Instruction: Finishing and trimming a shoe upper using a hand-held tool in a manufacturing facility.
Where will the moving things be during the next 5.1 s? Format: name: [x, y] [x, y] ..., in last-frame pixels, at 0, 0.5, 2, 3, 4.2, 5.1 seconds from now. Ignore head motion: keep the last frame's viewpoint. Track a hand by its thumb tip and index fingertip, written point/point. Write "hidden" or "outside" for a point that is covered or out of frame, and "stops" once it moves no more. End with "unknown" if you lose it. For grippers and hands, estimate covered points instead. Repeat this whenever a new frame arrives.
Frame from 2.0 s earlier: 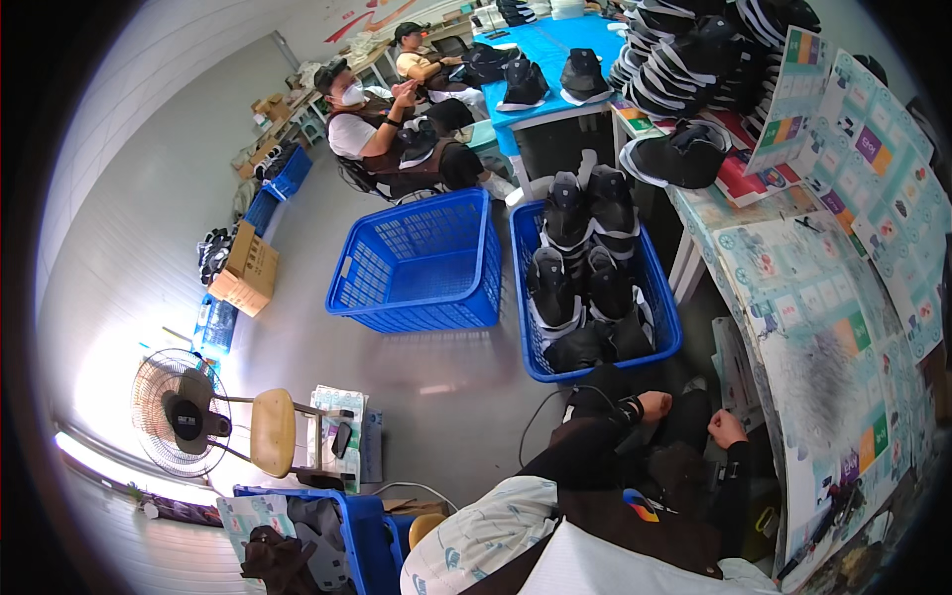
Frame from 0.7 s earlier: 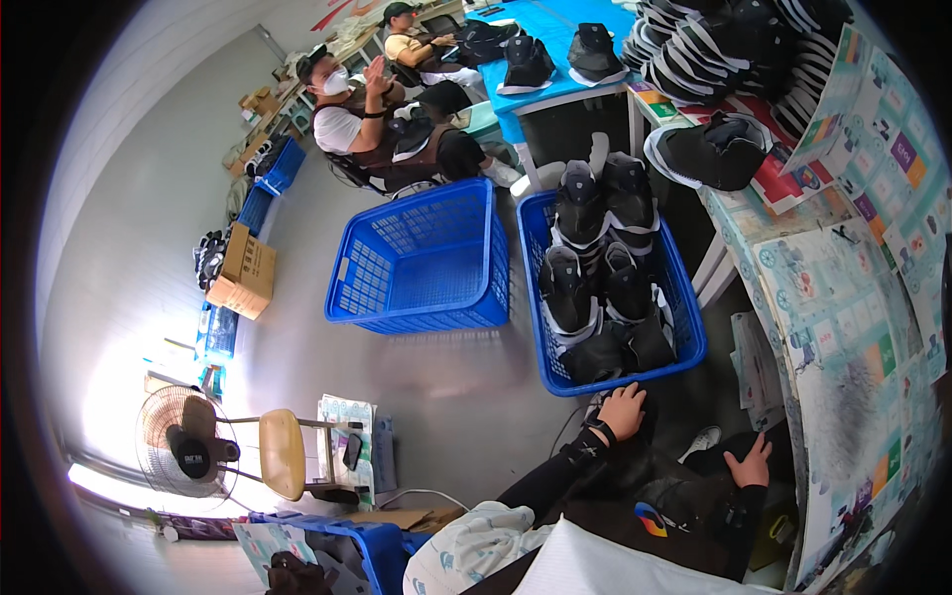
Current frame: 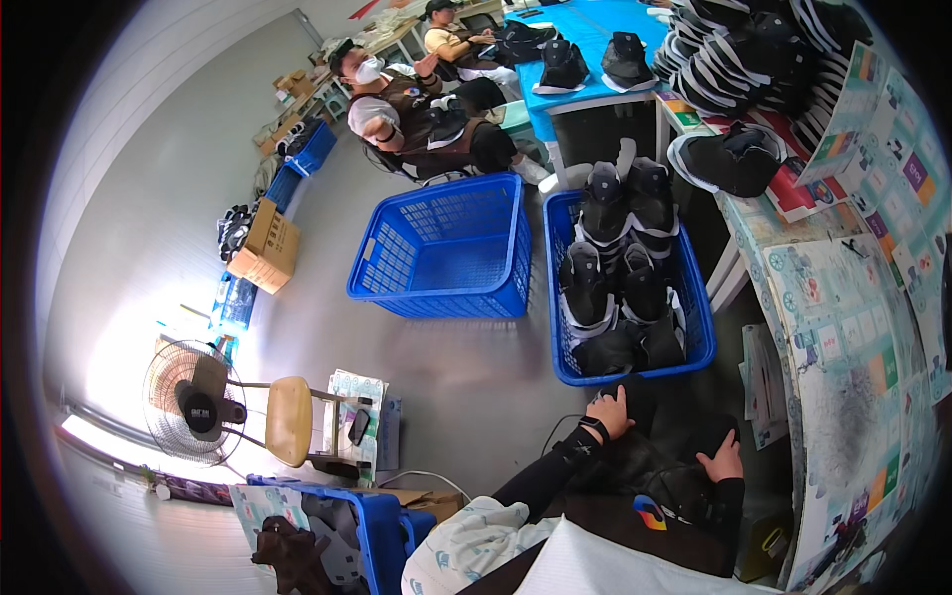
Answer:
left hand: [631, 420]/[619, 382] [651, 407]/[616, 366] stops

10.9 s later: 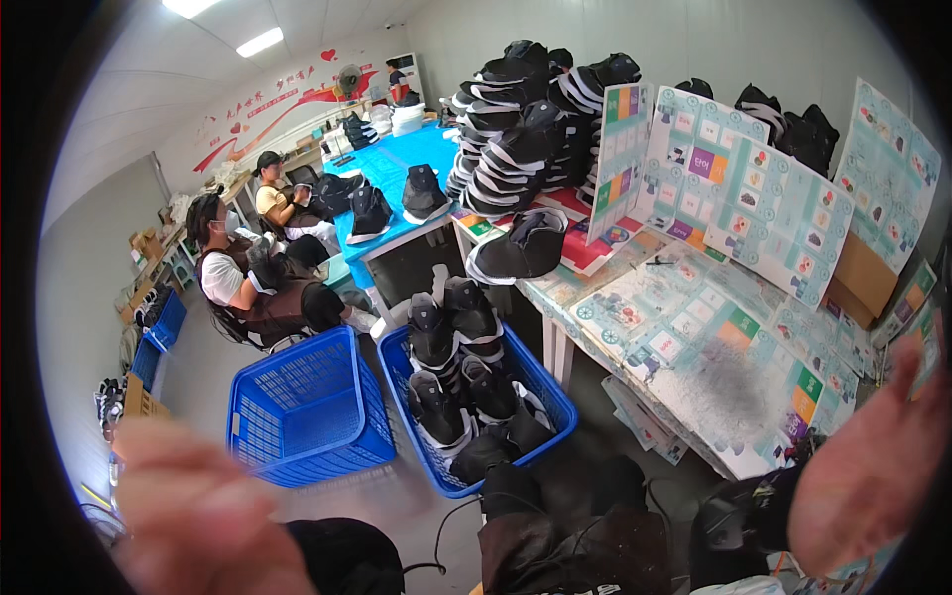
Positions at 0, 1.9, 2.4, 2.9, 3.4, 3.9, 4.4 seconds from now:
black shoe upper with grey lining: [525, 427] [525, 427] [525, 427] [503, 430] [518, 408] [546, 433] [536, 488]

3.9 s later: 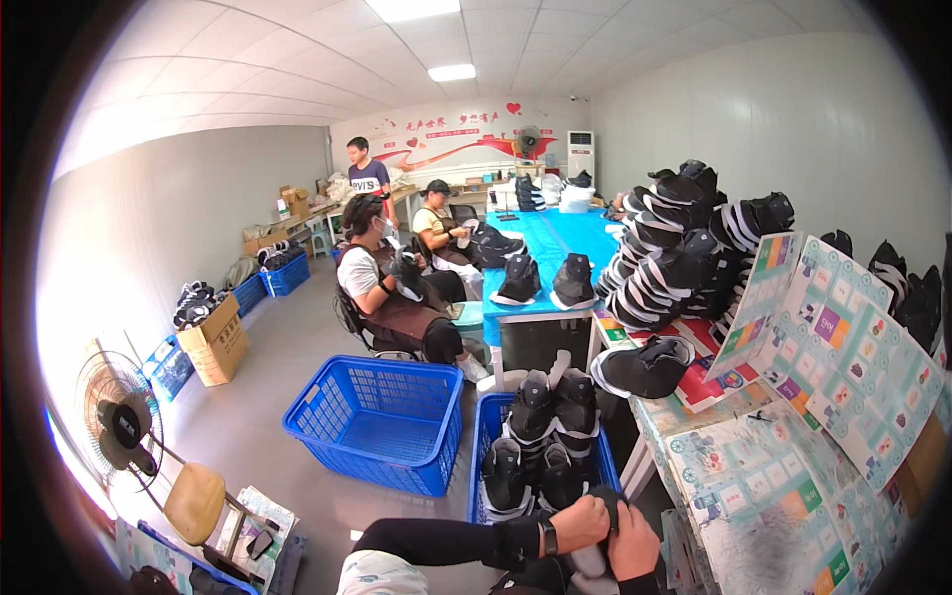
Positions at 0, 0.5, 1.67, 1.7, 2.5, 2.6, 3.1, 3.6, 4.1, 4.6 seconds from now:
black shoe upper with grey lining: [598, 533] [567, 571] [561, 581] [561, 582] [671, 562] [704, 554] [794, 518] [811, 539] [800, 528] [810, 531]
left hand: [595, 523]/[586, 519] [553, 564]/[556, 545] [555, 549]/[556, 558] [555, 549]/[557, 557] [651, 509]/[666, 507] [673, 501]/[688, 501] [781, 516]/[797, 481] [810, 513]/[831, 496] [802, 516]/[809, 500] [809, 527]/[818, 510]
right hand: [614, 529]/[621, 501] [603, 578]/[611, 559] [587, 589]/[599, 564] [579, 594]/[596, 561] [711, 571]/[713, 564] [717, 576]/[712, 571] [732, 570]/[727, 559] unknown

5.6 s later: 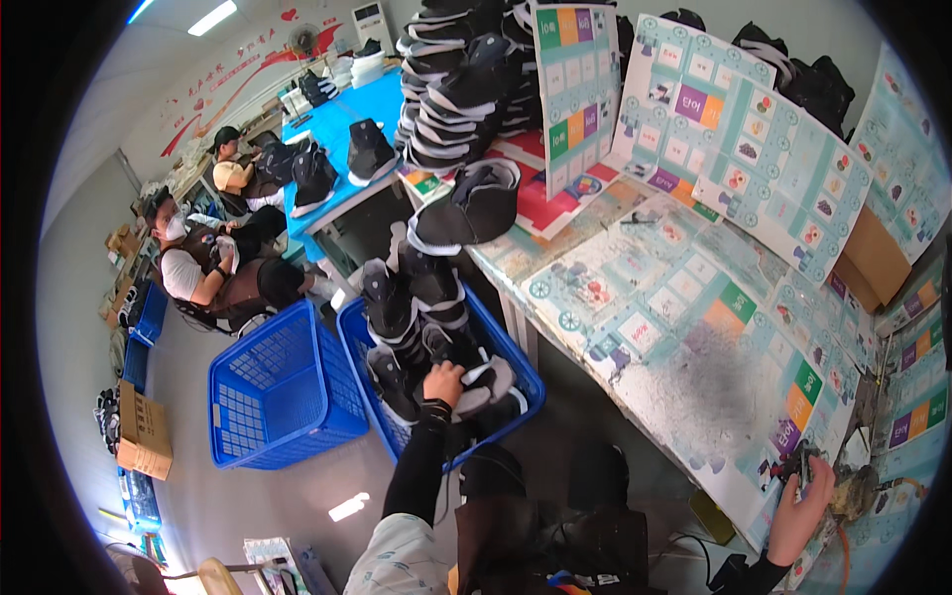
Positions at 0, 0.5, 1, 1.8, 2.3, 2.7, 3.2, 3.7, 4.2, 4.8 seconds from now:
black shoe upper with grey trim: [469, 207] [478, 201] [479, 216] [490, 382] [481, 189] [479, 217] stops
black shoe upper with grey lining: hidden hidden hidden [549, 417] [541, 483] [566, 446] [469, 518] [488, 525] [493, 527] [490, 486]
left hand: [458, 377]/[461, 372] [457, 217]/[441, 193] [459, 213]/[457, 194] [465, 424]/[483, 412] [458, 180]/[461, 170] [480, 271]/[471, 240] [416, 494]/[424, 464] [454, 507]/[453, 488] [448, 476]/[450, 489] [476, 418]/[502, 404]
right hand: [798, 479]/[816, 456] [789, 475]/[801, 453] [699, 468]/[707, 444] [579, 433]/[562, 434] [572, 478]/[571, 493] [569, 454]/[563, 470] [491, 499]/[494, 476] [521, 496]/[517, 481] [519, 481]/[514, 470] [582, 425]/[594, 406]

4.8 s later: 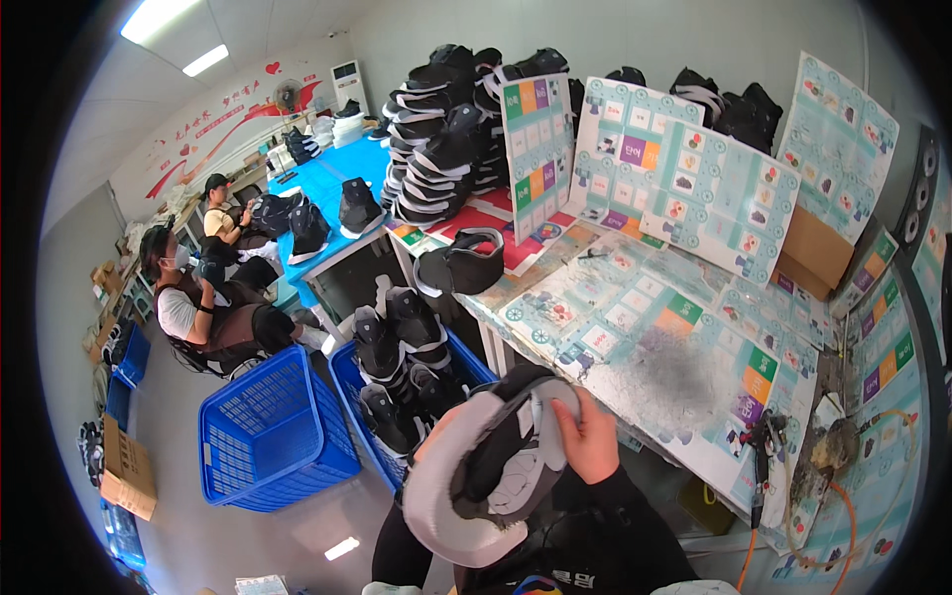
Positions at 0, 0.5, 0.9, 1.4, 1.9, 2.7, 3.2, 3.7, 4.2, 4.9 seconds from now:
black shoe upper with grey lining: [488, 466] [565, 416] [622, 408] [662, 341] [691, 352] [698, 370] [701, 371] [697, 372] [699, 373] [685, 375]
glue spray gun with hoses: [762, 446] [762, 446] [762, 446] [762, 446] [762, 430] [726, 420] [734, 411] [706, 433] [706, 433] [717, 430]
left hand: [472, 408]/[492, 399] [560, 371]/[581, 348] [568, 349]/[569, 344] [650, 350]/[632, 294] [677, 325]/[684, 313] [706, 347]/[696, 336] [712, 353]/[702, 341] [712, 353]/[701, 341] [722, 353]/[703, 341] [735, 336]/[720, 317]
right hand: [557, 401]/[565, 388] [631, 378]/[638, 372] [664, 382]/[666, 372] [619, 399]/[612, 392] [747, 454]/[773, 436] [721, 433]/[722, 426] [730, 428]/[731, 423] [710, 454]/[710, 447] [707, 452]/[705, 446] [714, 451]/[709, 439]

